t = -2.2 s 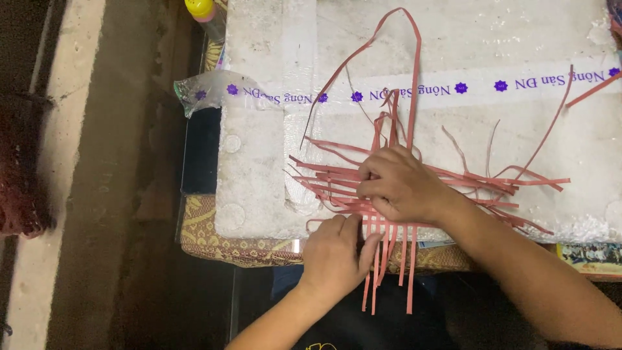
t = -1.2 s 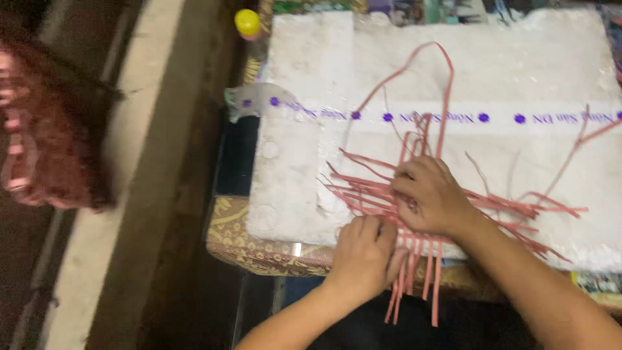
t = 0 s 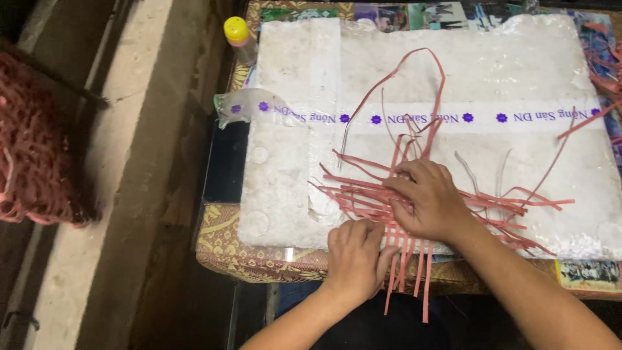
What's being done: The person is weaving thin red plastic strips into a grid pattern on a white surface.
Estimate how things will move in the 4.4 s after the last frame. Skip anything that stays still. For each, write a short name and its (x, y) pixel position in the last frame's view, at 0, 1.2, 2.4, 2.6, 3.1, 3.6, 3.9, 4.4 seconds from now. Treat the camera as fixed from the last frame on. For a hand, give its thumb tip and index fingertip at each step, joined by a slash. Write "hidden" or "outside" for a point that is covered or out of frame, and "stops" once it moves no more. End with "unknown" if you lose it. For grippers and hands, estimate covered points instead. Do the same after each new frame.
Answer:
left hand: (397, 248)/(383, 226) (419, 224)/(386, 175) (419, 225)/(394, 183) (415, 225)/(388, 187) (411, 220)/(384, 185) (409, 218)/(381, 194) (414, 220)/(389, 177) (409, 202)/(397, 174)
right hand: (395, 201)/(385, 185) (455, 192)/(449, 191) (439, 189)/(437, 184) (426, 200)/(418, 193) (420, 204)/(412, 193) (419, 203)/(409, 195) (419, 195)/(418, 182) (420, 196)/(415, 182)

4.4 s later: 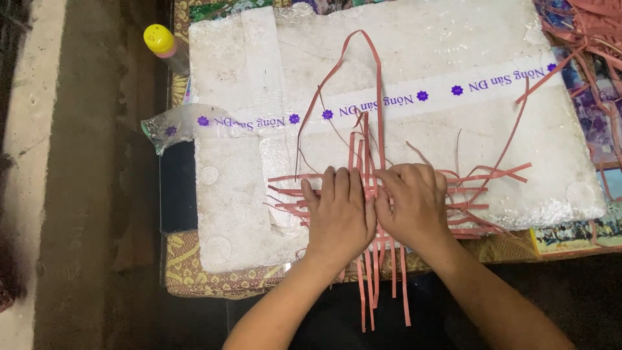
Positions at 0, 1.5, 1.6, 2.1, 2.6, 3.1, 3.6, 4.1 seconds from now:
left hand: (371, 200)/(355, 172) (369, 203)/(350, 180) (361, 202)/(350, 184) (348, 197)/(349, 187) (336, 195)/(338, 189) (354, 220)/(357, 197) (375, 211)/(362, 185) (374, 212)/(360, 187)
right hand: (383, 189)/(376, 176) (385, 190)/(379, 181) (387, 190)/(372, 181) (387, 195)/(366, 185) (387, 197)/(364, 186) (390, 196)/(378, 179) (392, 192)/(385, 182) (391, 194)/(379, 185)

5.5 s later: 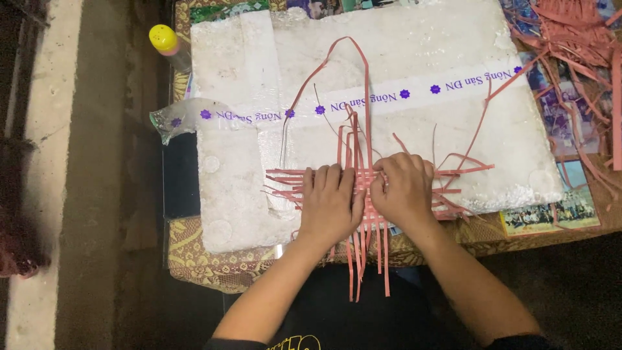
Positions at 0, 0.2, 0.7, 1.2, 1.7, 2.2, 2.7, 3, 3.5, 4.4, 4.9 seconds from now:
woven red plastic strip grid: (361, 194) (361, 194) (362, 193) (364, 192) (365, 191) (370, 181) (368, 180) (362, 187) (368, 181) (358, 161) (351, 187)
left hand: (363, 191)/(351, 172) (362, 192)/(348, 167) (362, 192)/(350, 171) (369, 203)/(351, 172) (369, 205)/(361, 174) (384, 192)/(387, 158) (342, 163)/(336, 144) (314, 178)/(302, 187) (353, 279)/(344, 268) (344, 205)/(364, 195) (333, 237)/(340, 218)
right hand: (380, 178)/(377, 171) (380, 178)/(377, 173) (384, 178)/(376, 171) (390, 192)/(385, 177) (381, 195)/(379, 171) (377, 243)/(397, 206) (385, 250)/(395, 231) (380, 238)/(386, 217) (414, 160)/(388, 150) (405, 143)/(380, 135) (389, 169)/(365, 163)

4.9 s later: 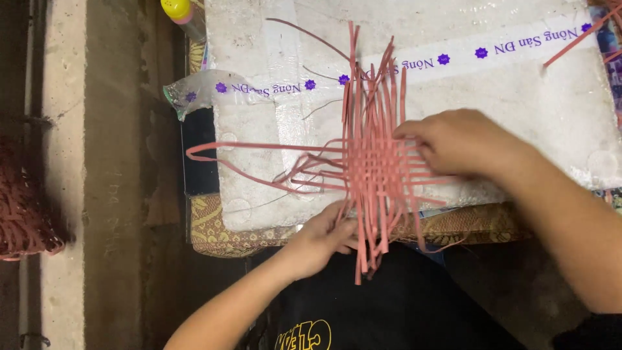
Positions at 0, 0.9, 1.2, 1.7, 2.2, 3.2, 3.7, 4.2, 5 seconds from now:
left hand: (354, 222)/(363, 200) (368, 160)/(355, 134) (366, 159)/(349, 140) (368, 158)/(350, 147) (359, 153)/(351, 151) (374, 156)/(367, 142) (374, 152)/(367, 145) (373, 151)/(372, 151) (358, 189)/(360, 183)
right hand: (421, 146)/(393, 139) (379, 157)/(375, 140) (387, 152)/(381, 143) (388, 153)/(380, 144) (443, 135)/(433, 127) (401, 153)/(394, 142) (403, 152)/(394, 146) (406, 152)/(401, 148) (402, 199)/(395, 186)

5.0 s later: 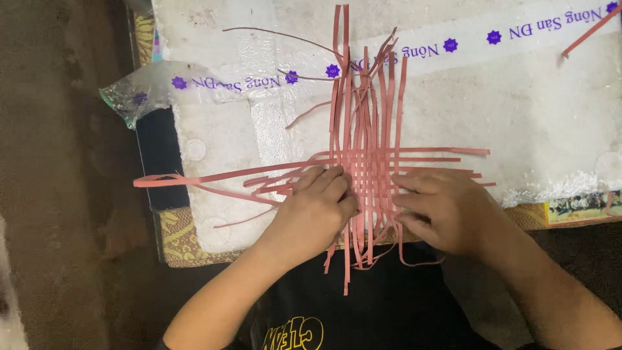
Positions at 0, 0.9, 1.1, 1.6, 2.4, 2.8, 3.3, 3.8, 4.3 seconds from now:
woven red plastic strip grid: (364, 181) (365, 179) (363, 177) (365, 178) (360, 181) (361, 181) (362, 181) (387, 187) (380, 190)
left hand: (351, 206)/(353, 200) (359, 204)/(360, 199) (361, 203)/(361, 197) (359, 206)/(364, 199) (328, 205)/(334, 196) (325, 206)/(335, 195) (329, 208)/(336, 199) (405, 249)/(411, 229) (410, 258)/(410, 241)
right hand: (400, 218)/(393, 202) (389, 210)/(387, 199) (391, 207)/(386, 198) (405, 211)/(408, 199) (364, 206)/(357, 199) (361, 206)/(352, 198) (362, 210)/(356, 199) (585, 214)/(587, 204) (596, 21)/outside

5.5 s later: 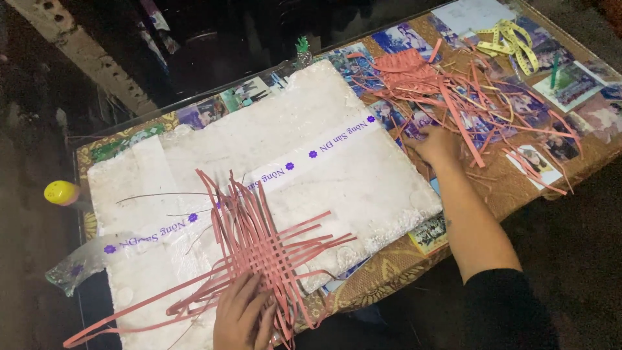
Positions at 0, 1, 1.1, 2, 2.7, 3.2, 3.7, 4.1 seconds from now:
woven red plastic strip grid: (260, 265) (259, 267) (253, 271) (248, 276) stops
single red plastic strip: (410, 131) (312, 199) (277, 223) (301, 251) (297, 237) (302, 231) (309, 223) (301, 205)
left hand: (274, 307)/(272, 293) (254, 303)/(254, 285) (249, 301)/(249, 276) (166, 305)/(189, 293) (147, 300)/(166, 283) (120, 285)/(139, 272) (218, 254)/(229, 240) (239, 226)/(244, 214)
right hand: (401, 138)/(417, 135) (321, 220)/(323, 217) (293, 249)/(293, 240) (349, 207)/(388, 169) (414, 195)/(412, 196) unknown

